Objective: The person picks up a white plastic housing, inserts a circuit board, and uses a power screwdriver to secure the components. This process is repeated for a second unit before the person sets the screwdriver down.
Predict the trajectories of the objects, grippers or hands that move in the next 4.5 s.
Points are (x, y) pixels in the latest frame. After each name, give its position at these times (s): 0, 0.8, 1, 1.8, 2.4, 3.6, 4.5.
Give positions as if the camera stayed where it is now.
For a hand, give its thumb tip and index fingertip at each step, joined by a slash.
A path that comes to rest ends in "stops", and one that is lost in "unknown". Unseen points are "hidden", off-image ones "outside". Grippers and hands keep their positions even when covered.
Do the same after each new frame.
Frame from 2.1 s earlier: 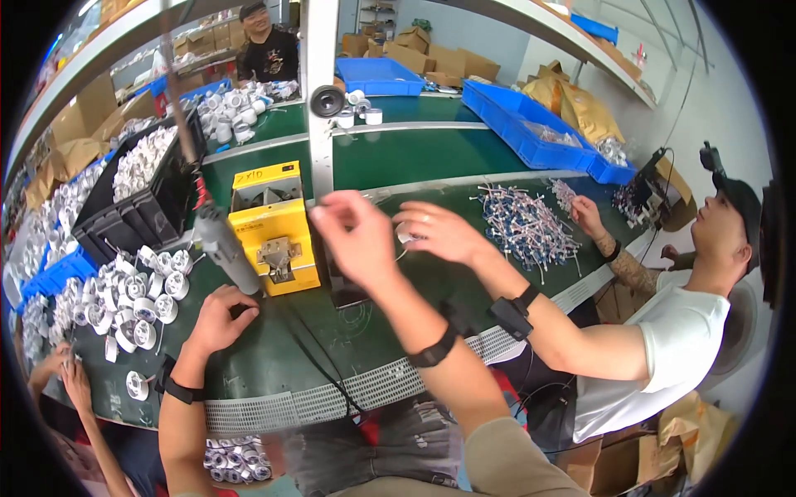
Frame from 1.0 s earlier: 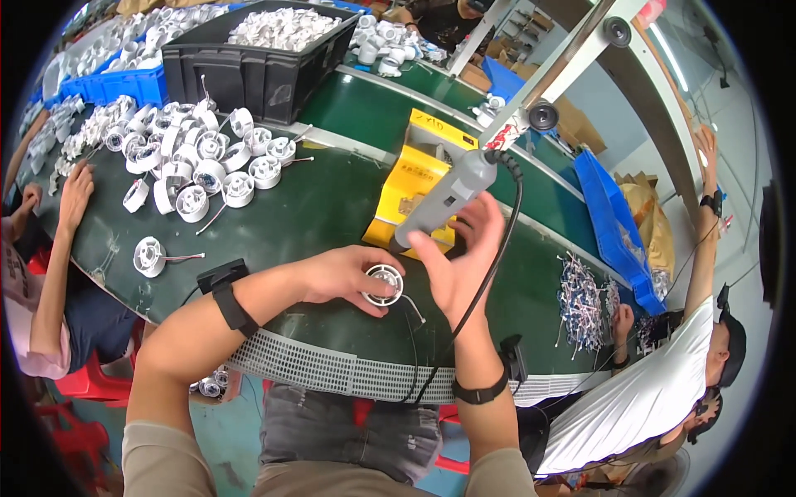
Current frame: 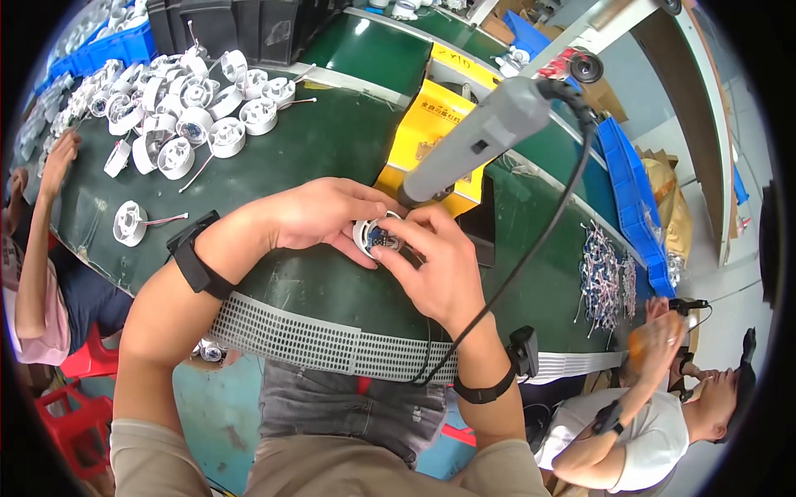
gray power screwdriver: (473, 143) (473, 143) (473, 143) (480, 141) (585, 142) (536, 169) (522, 170)
left hand: (386, 206)/(400, 215) (391, 219)/(404, 228) (394, 218)/(407, 226) (385, 253)/(407, 233) (396, 252)/(410, 243) (391, 258)/(404, 244) (391, 257)/(403, 245)
right hand: (386, 251)/(391, 226) (401, 241)/(397, 229) (401, 245)/(397, 232) (428, 197)/(466, 166) (537, 118)/(562, 105) (451, 177)/(481, 139) (447, 175)/(471, 142)

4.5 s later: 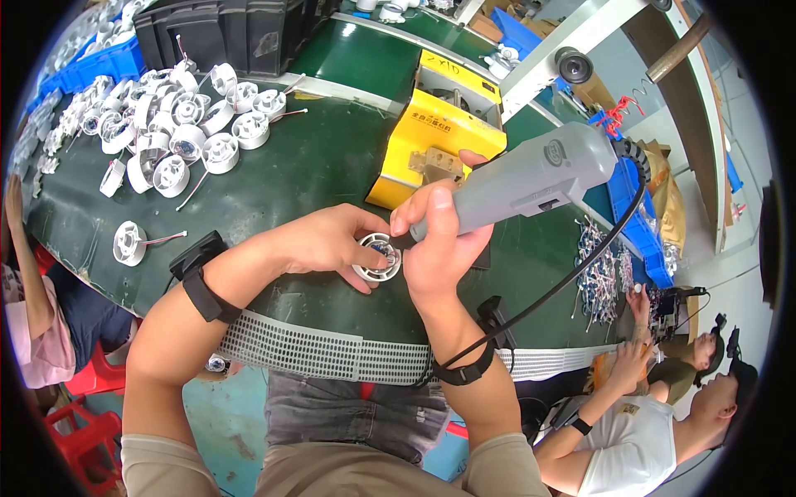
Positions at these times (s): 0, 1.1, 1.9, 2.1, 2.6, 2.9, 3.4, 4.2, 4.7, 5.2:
white round plastic housing with circuit board and wire: (377, 257) hidden (373, 253) (373, 253) (374, 253) (373, 254) (316, 204) (252, 90) stops
gray power screwdriver: (512, 184) (427, 137) (494, 163) (497, 163) (489, 159) (484, 156) (513, 170) (408, 138) (370, 136) (368, 135)
left hand: (388, 264)/(400, 252) (375, 252)/(379, 236) (388, 260)/(396, 250) (389, 261)/(397, 250) (388, 260)/(395, 253) (390, 258)/(393, 252) (329, 205)/(337, 187) (309, 172)/(311, 161) (304, 176)/(317, 157) (297, 176)/(312, 154)
right hand: (440, 186)/(462, 150) (382, 181)/(422, 141) (417, 182)/(448, 146) (420, 182)/(448, 145) unknown

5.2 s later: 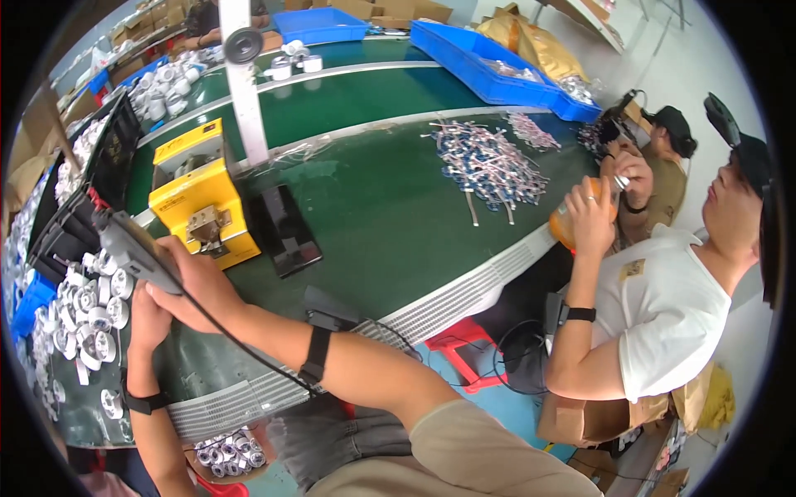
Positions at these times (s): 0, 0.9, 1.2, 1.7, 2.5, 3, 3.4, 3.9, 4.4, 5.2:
gray power screwdriver: (141, 256) (134, 250) (137, 256) (144, 256) (174, 227) (171, 231) (184, 221) (177, 233) (130, 263) (170, 238)
left hand: (169, 293)/(167, 271) (182, 307)/(173, 278) (190, 313)/(185, 284) (200, 318)/(204, 307) (204, 310)/(204, 292) (210, 307)/(208, 290) (209, 308)/(209, 286) (207, 307)/(203, 282) (187, 316)/(181, 296) (212, 308)/(209, 297)
right hand: (155, 289)/(161, 246) (151, 287)/(159, 247) (154, 291)/(161, 246) (157, 292)/(163, 245) (168, 276)/(177, 235) (166, 282)/(170, 244) (174, 278)/(170, 224) (171, 283)/(174, 234) (157, 300)/(149, 243) (161, 283)/(169, 226)

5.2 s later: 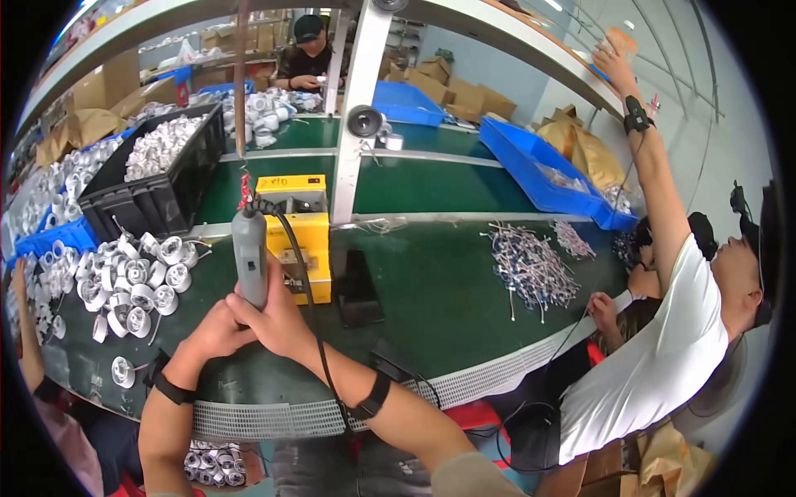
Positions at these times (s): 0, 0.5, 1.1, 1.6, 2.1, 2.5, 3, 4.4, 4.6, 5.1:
gray power screwdriver: (251, 261) (222, 268) (229, 277) (224, 273) (223, 268) (214, 254) (221, 263) (239, 262) (240, 264) (234, 272)
left hand: (262, 334)/(261, 323) (259, 335)/(262, 320) (254, 332)/(256, 318) (254, 332)/(257, 311) (253, 329)/(255, 316) (242, 327)/(249, 314) (249, 332)/(250, 300) (244, 328)/(250, 305) (246, 330)/(251, 306) (247, 328)/(254, 299)
right hand: (232, 296)/(252, 250) (223, 301)/(241, 249) (224, 301)/(235, 260) (220, 305)/(236, 260) (227, 303)/(242, 267) (220, 295)/(238, 242) (219, 296)/(244, 248) (227, 287)/(247, 265) (227, 290)/(248, 268) (222, 295)/(245, 278)

